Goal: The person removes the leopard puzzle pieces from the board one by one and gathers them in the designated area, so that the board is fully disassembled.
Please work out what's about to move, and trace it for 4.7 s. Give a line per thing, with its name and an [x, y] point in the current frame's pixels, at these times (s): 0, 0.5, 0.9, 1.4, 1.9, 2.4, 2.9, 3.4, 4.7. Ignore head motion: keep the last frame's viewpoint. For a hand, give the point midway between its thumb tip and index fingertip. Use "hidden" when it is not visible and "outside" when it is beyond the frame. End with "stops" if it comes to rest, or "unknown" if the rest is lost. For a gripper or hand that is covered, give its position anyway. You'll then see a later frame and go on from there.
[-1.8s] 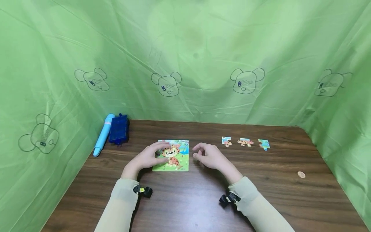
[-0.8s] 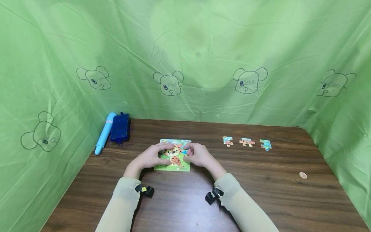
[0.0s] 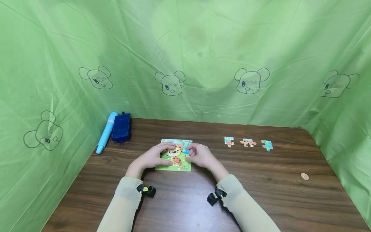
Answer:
blue and green edge puzzle piece: [185, 153] [185, 153] [185, 153] [185, 152] [185, 152] [186, 152] [186, 151] [187, 152] [194, 147]
right hand: [184, 156] [185, 156] [185, 156] [185, 155] [185, 155] [185, 155] [186, 156] [188, 155] [196, 148]

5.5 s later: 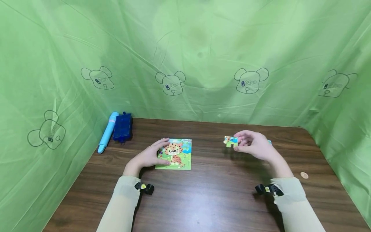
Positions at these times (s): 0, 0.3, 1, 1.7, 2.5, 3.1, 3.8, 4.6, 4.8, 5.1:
blue and green edge puzzle piece: [231, 142] [253, 145] [269, 154] [270, 160] stops
right hand: [235, 144] [257, 146] [275, 155] [275, 162] [271, 159] [206, 148] [176, 152] stops

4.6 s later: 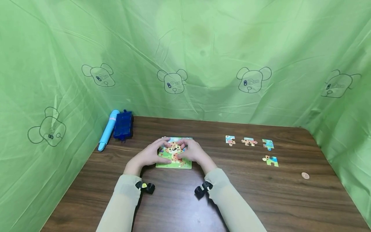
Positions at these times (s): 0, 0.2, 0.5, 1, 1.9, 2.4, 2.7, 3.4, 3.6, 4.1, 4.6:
leopard face puzzle piece: [175, 150] [175, 150] [175, 150] [175, 150] [178, 149] [180, 151] [180, 151] [189, 151] [196, 151] [221, 151] [246, 149]
right hand: [175, 152] [175, 152] [175, 151] [175, 151] [182, 150] [187, 154] [182, 156] [191, 152] [198, 152] [224, 152] [249, 151]

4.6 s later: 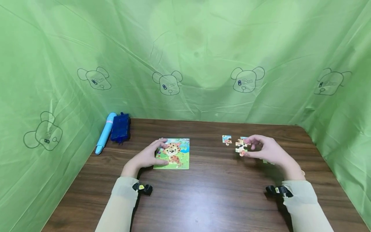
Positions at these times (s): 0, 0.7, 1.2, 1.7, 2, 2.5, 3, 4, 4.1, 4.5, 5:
leopard face puzzle piece: [241, 148] [249, 155] stops
right hand: [245, 150] [253, 157] [251, 157] [252, 157] [252, 157] [252, 150] [238, 141] [166, 148] [165, 148] [164, 150] [163, 153]

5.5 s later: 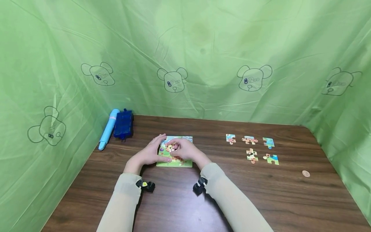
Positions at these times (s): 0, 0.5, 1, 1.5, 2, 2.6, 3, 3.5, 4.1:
green and orange edge puzzle piece: [165, 150] [166, 150] [167, 148] [168, 147] [174, 146] [205, 143] [220, 143] [232, 148] [233, 152]
right hand: [167, 151] [168, 151] [169, 150] [170, 149] [176, 147] [207, 145] [223, 145] [235, 149] [236, 153]

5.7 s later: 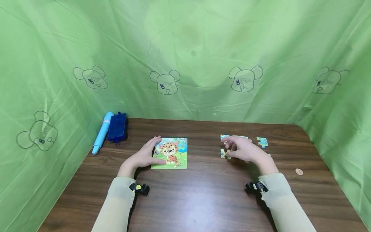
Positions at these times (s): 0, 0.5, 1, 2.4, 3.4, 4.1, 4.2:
right hand: [224, 148] [186, 153] [177, 158] stops

